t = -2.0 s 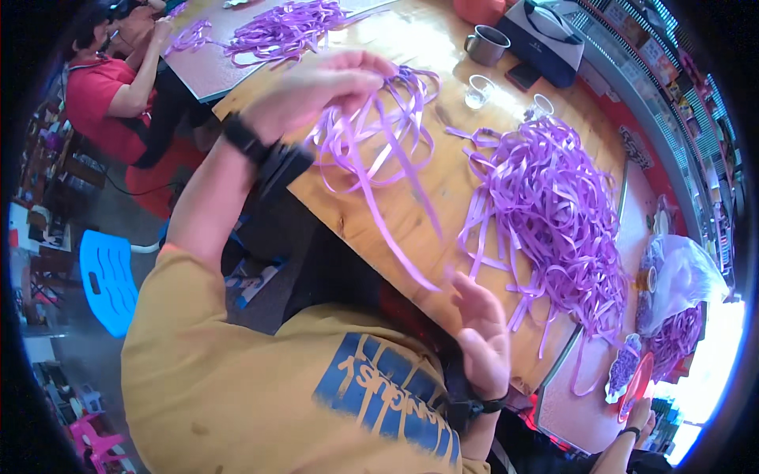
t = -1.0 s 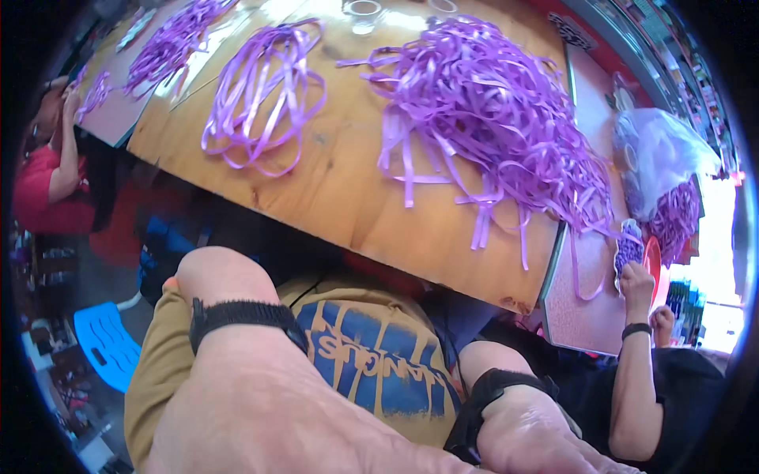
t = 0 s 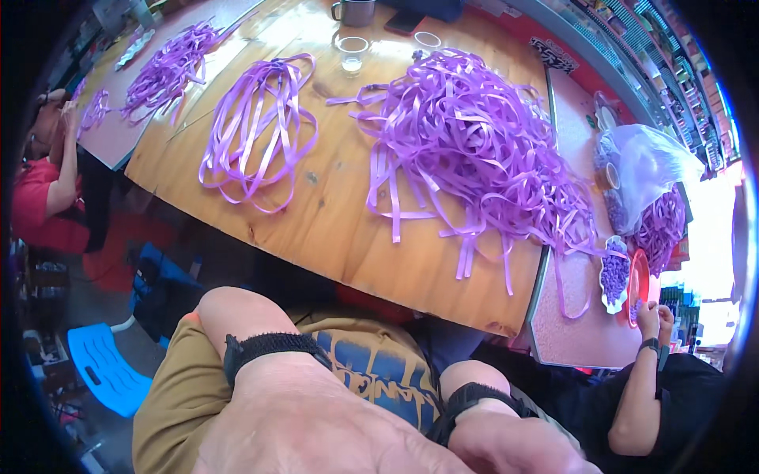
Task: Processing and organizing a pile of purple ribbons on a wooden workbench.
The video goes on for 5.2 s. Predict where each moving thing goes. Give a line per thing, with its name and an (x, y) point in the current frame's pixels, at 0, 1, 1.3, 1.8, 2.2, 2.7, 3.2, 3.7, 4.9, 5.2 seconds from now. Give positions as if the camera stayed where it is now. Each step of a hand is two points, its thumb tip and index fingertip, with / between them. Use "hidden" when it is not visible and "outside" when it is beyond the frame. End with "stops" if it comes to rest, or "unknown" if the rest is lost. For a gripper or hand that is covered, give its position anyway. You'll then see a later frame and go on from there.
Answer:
purple ribbon strand with knot: hidden hidden hidden (380, 157) (387, 185) (408, 245) (313, 241) (325, 232) (438, 279) (459, 296)
left hand: outside/(544, 427) (329, 450)/(540, 388) (354, 292)/(388, 245) (394, 108)/(396, 117) (397, 173)/(395, 168) (386, 289)/(390, 283) (187, 183)/(199, 177) (146, 164)/(158, 138) (356, 58)/(353, 51) (358, 61)/(352, 55)
right hand: (625, 450)/(655, 455) (669, 293)/(666, 287) (488, 333)/(477, 277) (500, 308)/(485, 287) (487, 314)/(472, 296) (470, 322)/(460, 286) (427, 300)/(424, 270) (507, 298)/(510, 286) (441, 294)/(436, 289) (467, 311)/(463, 308)

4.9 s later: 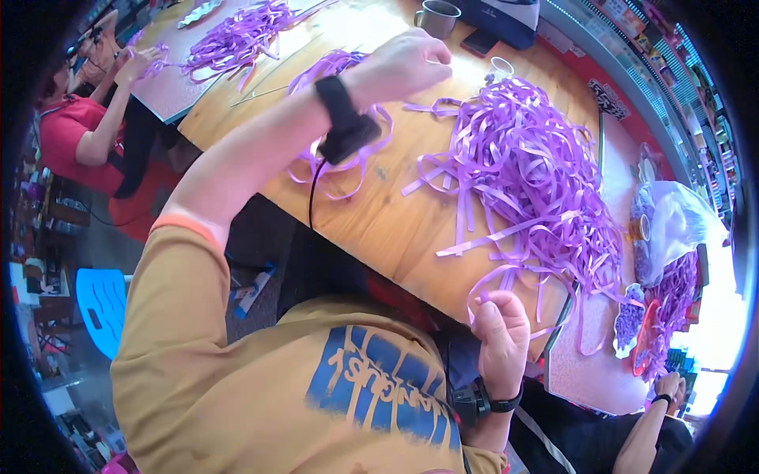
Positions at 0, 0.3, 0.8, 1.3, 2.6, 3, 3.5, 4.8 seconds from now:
purple ribbon strand with knot: (484, 290) (497, 310) (493, 303) (490, 278) (492, 283) (485, 299) (488, 297) (488, 307)
left hand: (447, 75)/(443, 67) (435, 75)/(430, 68) (443, 87)/(437, 80) (481, 278)/(494, 265) (472, 285)/(468, 282) (477, 307)/(472, 304) (483, 304)/(485, 300) (474, 293)/(474, 297)
right hand: (486, 303)/(482, 299) (503, 324)/(499, 322) (502, 314)/(497, 311) (495, 293)/(491, 284) (477, 292)/(485, 280) (482, 304)/(494, 296) (485, 307)/(497, 297) (473, 306)/(487, 301)

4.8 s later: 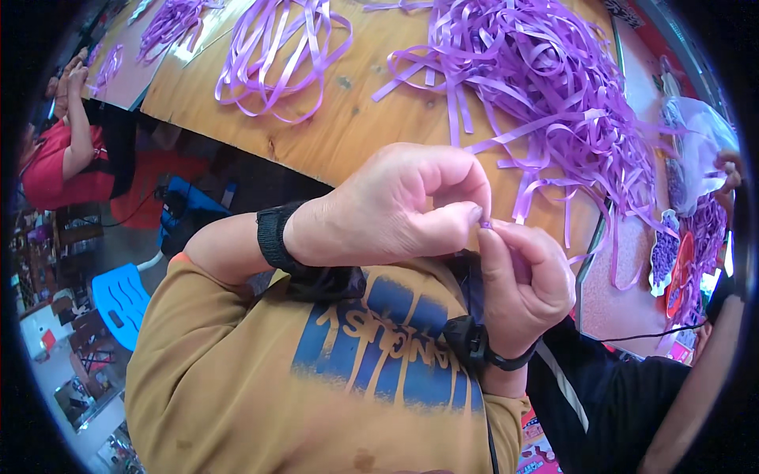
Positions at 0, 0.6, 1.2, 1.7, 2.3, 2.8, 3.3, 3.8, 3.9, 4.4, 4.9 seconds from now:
purple ribbon strand with knot: (498, 232) (509, 231) (563, 264) (468, 209) (437, 194) (426, 192) (429, 199) (424, 202) (424, 203) (436, 200) (439, 218)
left hand: (474, 215)/(475, 219) (445, 216)/(464, 223) (507, 266)/(522, 256) (366, 177)/(354, 181) (417, 208)/(410, 211) (402, 196)/(394, 201) (390, 185)/(398, 155) (398, 203)/(403, 189) (391, 202)/(387, 191) (423, 194)/(416, 187) (428, 228)/(426, 226)
right hand: (476, 232)/(494, 224) (469, 245)/(484, 245) (699, 332)/(692, 318) (684, 285)/(679, 283) (448, 222)/(449, 148) (417, 212)/(411, 170) (432, 212)/(436, 202) (430, 220)/(437, 211) (440, 216)/(445, 209) (439, 211)/(444, 206) (443, 229)/(449, 216)

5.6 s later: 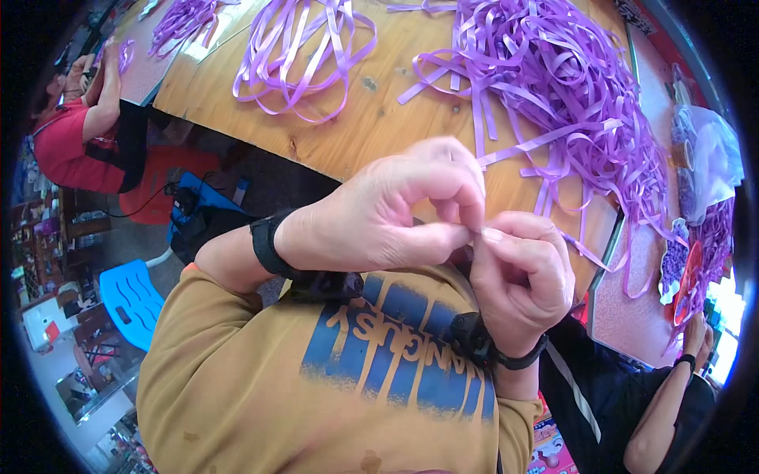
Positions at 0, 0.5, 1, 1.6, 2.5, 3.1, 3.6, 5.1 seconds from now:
purple ribbon strand with knot: (478, 233) (489, 230) (485, 238) (454, 225) (445, 167) (456, 170) (399, 112) (447, 172)
small purple bead: hidden (490, 224) (479, 232) (496, 245) (519, 263) hidden hidden hidden
left hand: (466, 230)/(469, 222) (483, 221)/(493, 221) (450, 219)/(454, 215) (416, 198)/(422, 191) (504, 263)/(510, 247) (314, 123)/(320, 116) (175, 85)/(193, 67) (168, 92)/(174, 75)
right hand: (476, 240)/(489, 230) (492, 229)/(502, 219) (477, 244)/(493, 237) (479, 254)/(487, 241) (531, 265)/(523, 253) (619, 274)/(610, 277) (672, 284)/(664, 279) (663, 287)/(661, 287)

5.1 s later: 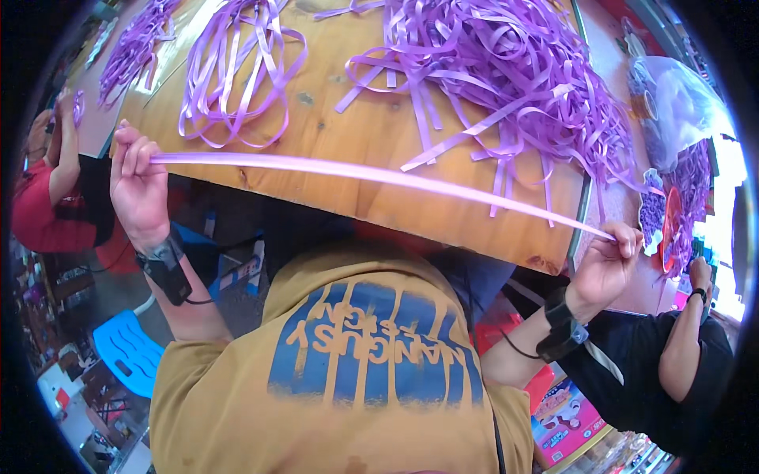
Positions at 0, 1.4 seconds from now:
purple ribbon strand with knot: (385, 177) (440, 234)
left hand: (119, 144)/(121, 126) (414, 239)/(436, 219)
right hand: (643, 242)/(641, 243) (468, 228)/(430, 258)

